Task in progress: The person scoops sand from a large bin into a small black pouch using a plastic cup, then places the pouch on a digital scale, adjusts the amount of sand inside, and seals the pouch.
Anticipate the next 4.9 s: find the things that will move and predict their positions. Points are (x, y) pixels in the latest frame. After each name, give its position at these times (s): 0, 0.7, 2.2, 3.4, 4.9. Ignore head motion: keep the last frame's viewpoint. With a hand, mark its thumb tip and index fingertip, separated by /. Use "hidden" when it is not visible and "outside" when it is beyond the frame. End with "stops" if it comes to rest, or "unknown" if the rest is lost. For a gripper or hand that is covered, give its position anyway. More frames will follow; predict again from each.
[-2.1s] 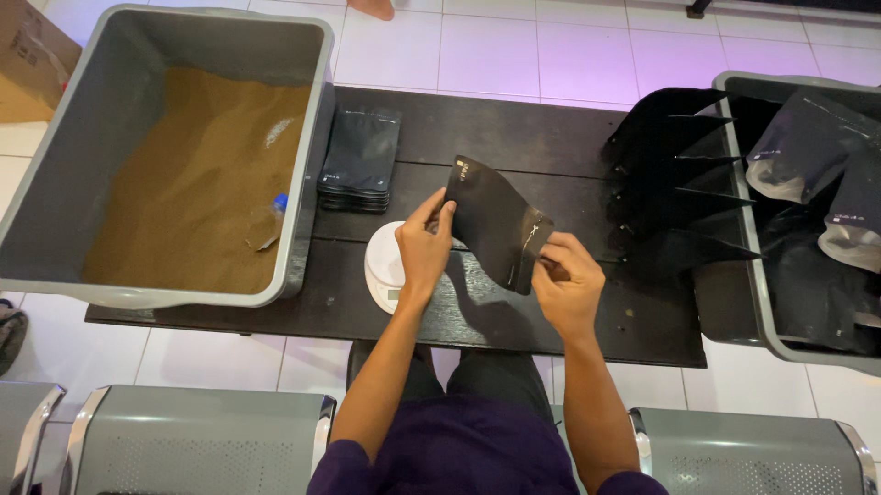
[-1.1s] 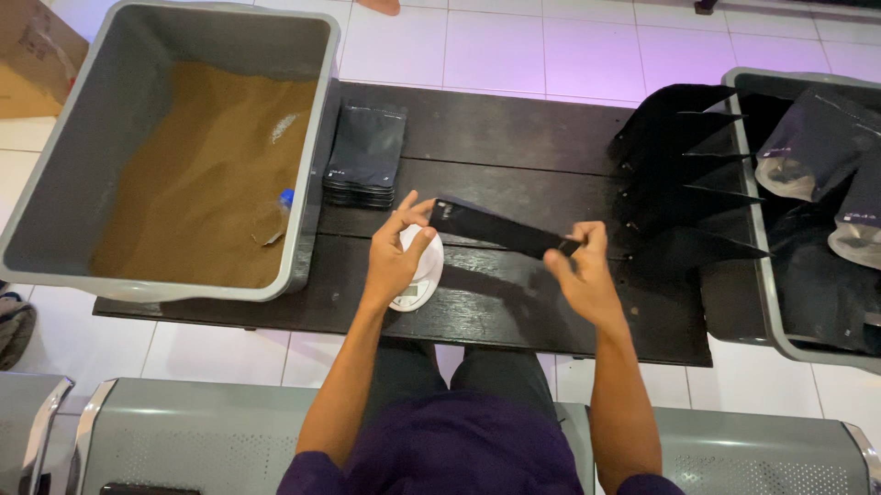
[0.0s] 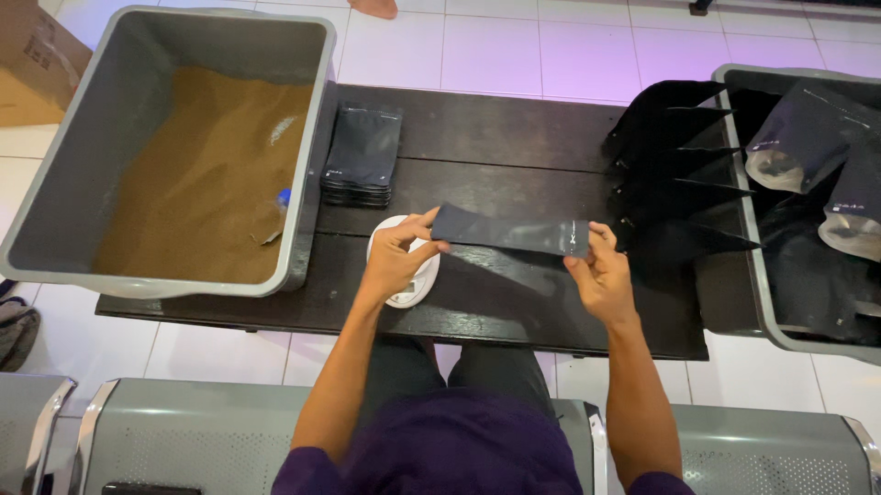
black stand-up pouch: (509, 232) (480, 260) (95, 195) (166, 191) (151, 192)
clear plastic bottle scoop with blue cap: (274, 219) (274, 219) (275, 121) (249, 100) (263, 129)
left hand: (447, 247)/(440, 243) (453, 270)/(433, 181) (121, 174)/(36, 153) (202, 202)/(135, 153) (193, 202)/(111, 157)
right hand: (564, 256)/(568, 241) (512, 229)/(504, 210) (275, 107)/(263, 99) (243, 97)/(224, 82) (236, 130)/(234, 113)

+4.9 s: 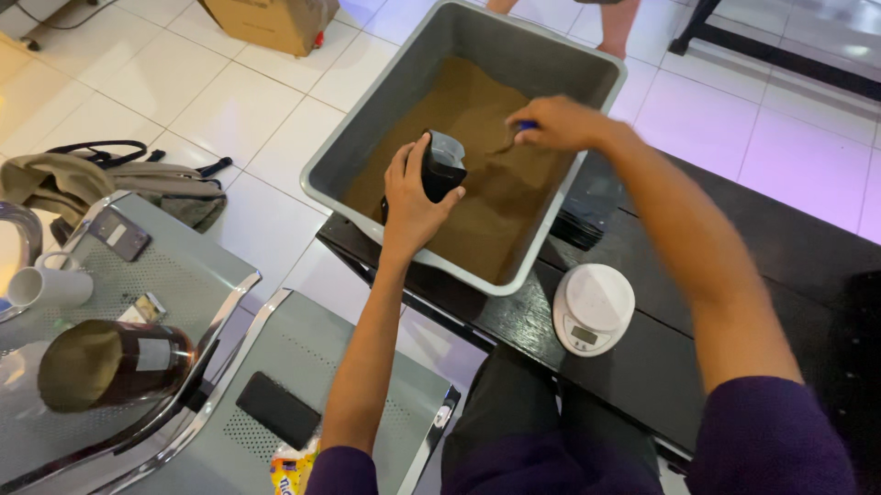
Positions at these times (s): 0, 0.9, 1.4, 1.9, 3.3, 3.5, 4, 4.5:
clear plastic bottle scoop with blue cap: (507, 139) (518, 115) (517, 116) (514, 118) (522, 129) (515, 102) (502, 98) (487, 220)
right hand: (514, 142)/(512, 124) (542, 104)/(525, 99) (468, 194)/(468, 188) (537, 123)/(522, 101) (543, 132)/(527, 120) (537, 105)/(521, 85) (529, 100)/(501, 72) (494, 239)/(479, 231)

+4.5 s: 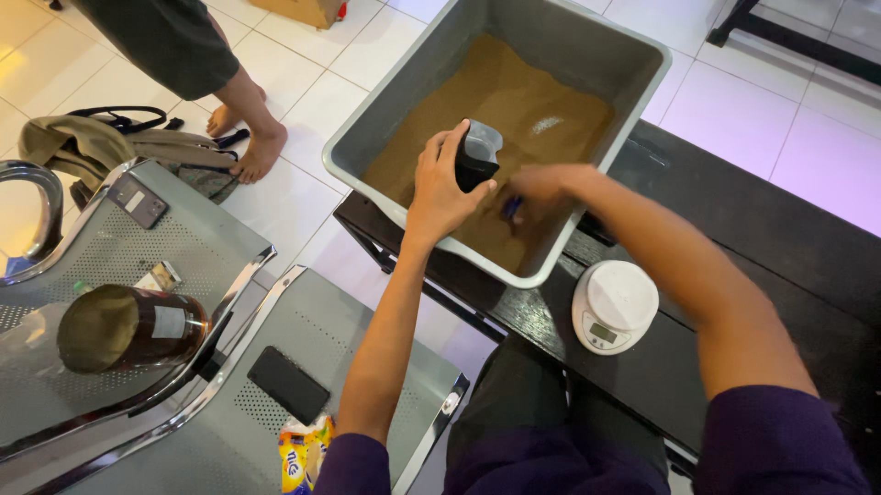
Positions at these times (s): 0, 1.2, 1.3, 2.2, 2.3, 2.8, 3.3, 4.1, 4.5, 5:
black stand-up pouch: (475, 158) (478, 160) (478, 159) (482, 162) (481, 162) (482, 161) (483, 163) (483, 166) (479, 165) (464, 181)
clear plastic bottle scoop with blue cap: (511, 213) (551, 92) (546, 129) (556, 102) (548, 101) (559, 126) (520, 191) (502, 141) (539, 170) (531, 207)
left hand: (493, 189)/(467, 122) (494, 185)/(469, 125) (494, 184)/(469, 123) (498, 189)/(474, 125) (497, 188)/(474, 125) (497, 186)/(475, 126) (498, 196)/(475, 129) (498, 192)/(478, 129) (496, 189)/(469, 122) (460, 160)/(458, 126)
right hand: (517, 233)/(501, 223) (575, 97)/(559, 75) (575, 120)/(556, 114) (584, 104)/(562, 86) (556, 117)/(539, 94) (588, 113)/(579, 112) (524, 207)/(520, 196) (526, 149)/(507, 121) (549, 175)/(539, 153) (471, 193)/(481, 196)

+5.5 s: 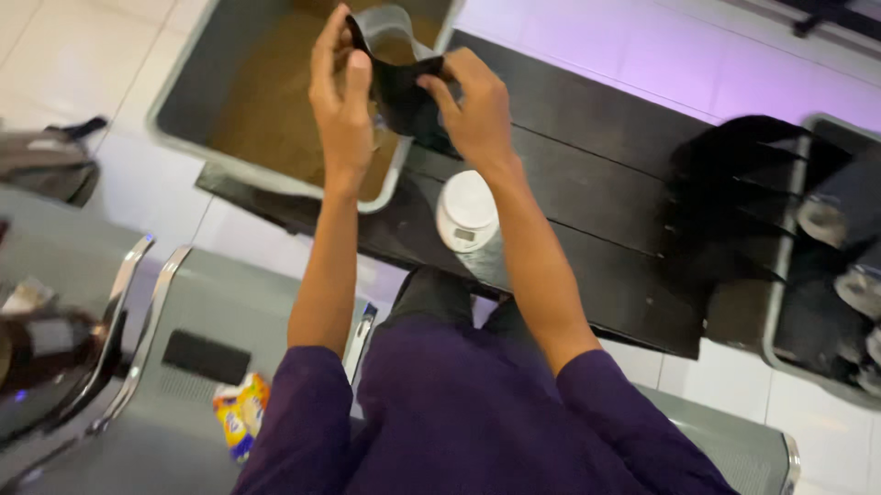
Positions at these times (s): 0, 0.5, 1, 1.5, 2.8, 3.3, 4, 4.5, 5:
black stand-up pouch: (401, 76) (571, 209) (552, 245) (565, 251) (494, 203) (482, 192) (482, 192) (482, 183) (429, 138)
left hand: (356, 53)/(341, 11) (552, 192)/(570, 164) (525, 241)/(532, 238) (536, 248)/(555, 228) (464, 199)/(468, 192) (431, 199)/(429, 179) (433, 204)/(434, 191) (456, 189)/(457, 180) (421, 173)/(433, 174)
right hand: (424, 74)/(438, 85) (587, 215)/(594, 220) (570, 255)/(575, 253) (575, 264)/(587, 247) (511, 217)/(515, 209) (539, 224)/(550, 203) (541, 224)/(542, 212) (503, 200)/(505, 196) (456, 190)/(477, 145)

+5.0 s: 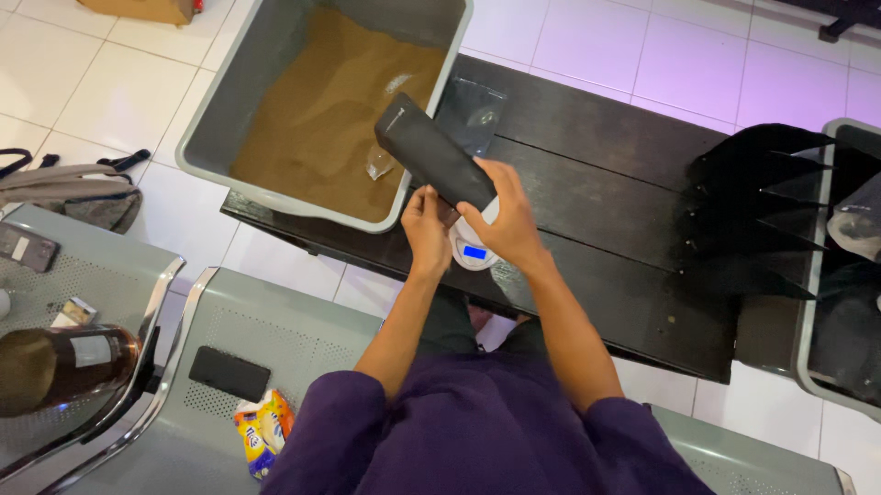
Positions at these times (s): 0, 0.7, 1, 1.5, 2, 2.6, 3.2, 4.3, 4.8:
black stand-up pouch: (434, 154) (429, 152) (427, 159) (466, 184) (484, 202) (484, 202) (448, 168) (436, 165) (492, 205)
left hand: (428, 188)/(440, 189) (428, 187)/(436, 189) (422, 188)/(429, 191) (439, 192)/(440, 188) (431, 206)/(435, 189) (445, 210)/(446, 192) (446, 201)/(441, 185) (430, 194)/(414, 187) (462, 203)/(466, 191)
right hand: (458, 203)/(476, 159) (445, 188)/(458, 143) (452, 204)/(472, 166) (467, 220)/(490, 194) (521, 224)/(536, 205) (507, 223)/(513, 207) (466, 215)/(491, 172) (454, 214)/(477, 161) (489, 228)/(513, 197)

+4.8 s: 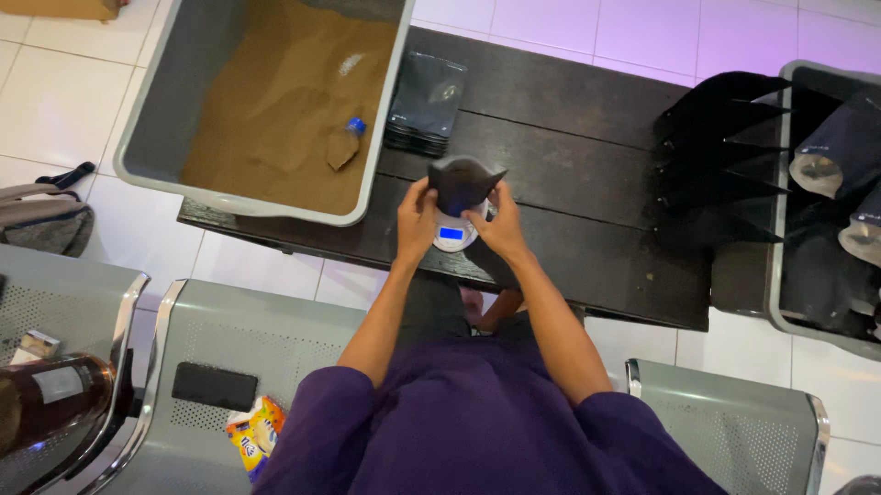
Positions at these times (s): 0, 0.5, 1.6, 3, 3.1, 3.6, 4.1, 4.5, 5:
black stand-up pouch: (463, 187) (461, 186) (419, 152) (463, 184) (461, 183) (462, 188) (462, 188) (462, 188) (445, 169)
left hand: (431, 188)/(435, 175) (404, 198)/(403, 184) (401, 167)/(407, 166) (432, 189)/(431, 175) (421, 190)/(420, 172) (401, 200)/(401, 185) (406, 201)/(406, 187) (411, 202)/(412, 188) (420, 185)/(424, 178)
right hand: (462, 211)/(484, 177) (501, 209)/(509, 188) (437, 203)/(457, 154) (461, 212)/(481, 173) (477, 207)/(495, 173) (503, 209)/(507, 188) (501, 211)/(503, 194) (501, 208)/(502, 195) (471, 199)/(478, 180)

